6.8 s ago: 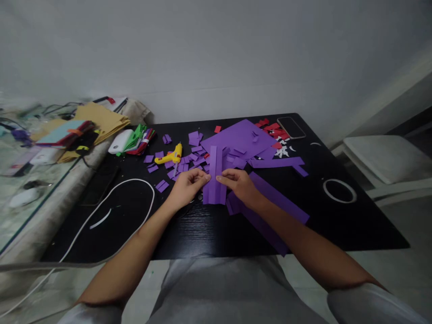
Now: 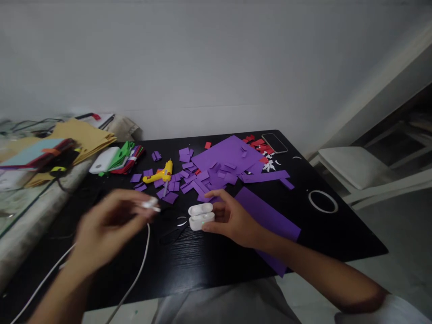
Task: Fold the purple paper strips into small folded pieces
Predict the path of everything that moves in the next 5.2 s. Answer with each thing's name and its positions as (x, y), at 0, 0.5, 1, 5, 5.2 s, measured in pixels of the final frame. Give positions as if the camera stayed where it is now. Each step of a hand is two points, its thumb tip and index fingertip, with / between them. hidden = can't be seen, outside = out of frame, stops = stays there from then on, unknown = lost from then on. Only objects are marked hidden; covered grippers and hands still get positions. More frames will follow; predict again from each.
white earbud charging case: (201, 217) (194, 223) (188, 226) outside outside
white wireless earbud: (151, 205) (185, 220) (182, 222) hidden hidden
left hand: (157, 219)/(156, 205) (180, 224)/(189, 218) (187, 219)/(194, 216) (51, 220)/(54, 219) (74, 215)/(77, 211)
right hand: (203, 233)/(205, 200) (196, 240)/(196, 207) (192, 237)/(187, 213) unknown

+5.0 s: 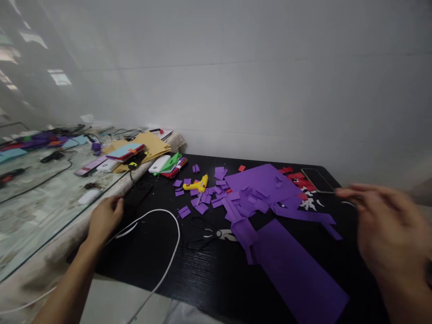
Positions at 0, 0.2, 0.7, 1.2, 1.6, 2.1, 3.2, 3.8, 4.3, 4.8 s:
left hand: (122, 198)/(122, 198) (136, 199)/(136, 197) (197, 202)/(200, 200) (196, 204)/(197, 201) (195, 204)/(196, 203) (195, 204)/(196, 203) (188, 207)/(190, 211) (185, 216)/(182, 220) (211, 212)/(214, 214) (230, 212)/(224, 221)

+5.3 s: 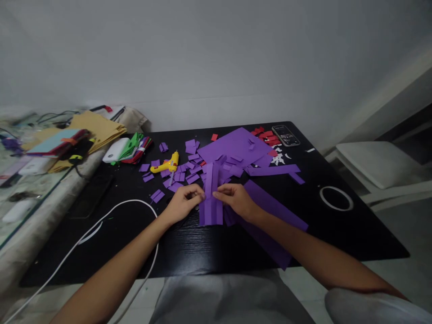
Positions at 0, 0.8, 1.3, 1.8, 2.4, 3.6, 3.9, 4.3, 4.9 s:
left hand: (206, 196)/(203, 200) (208, 195)/(206, 199) (205, 193)/(205, 194) (209, 198)/(205, 200) (209, 196)/(206, 190) (207, 198)/(209, 194) stops
right hand: (211, 196)/(214, 196) (210, 197)/(214, 200) (212, 197)/(213, 197) (210, 198)/(213, 200) (217, 192)/(220, 174) (215, 198)/(210, 193) (215, 196)/(214, 189) (211, 197)/(214, 191) (212, 196)/(211, 193)

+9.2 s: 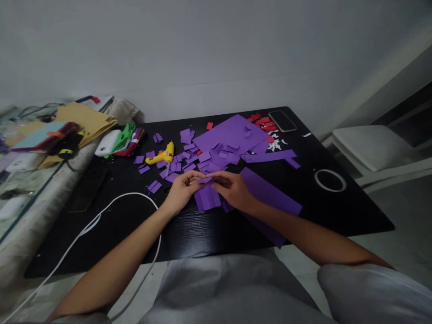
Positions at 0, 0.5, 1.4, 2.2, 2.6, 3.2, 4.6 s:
right hand: (210, 184)/(206, 177) (210, 185)/(206, 177) (209, 187)/(207, 178) (210, 185)/(207, 179) (207, 183)/(208, 183) stops

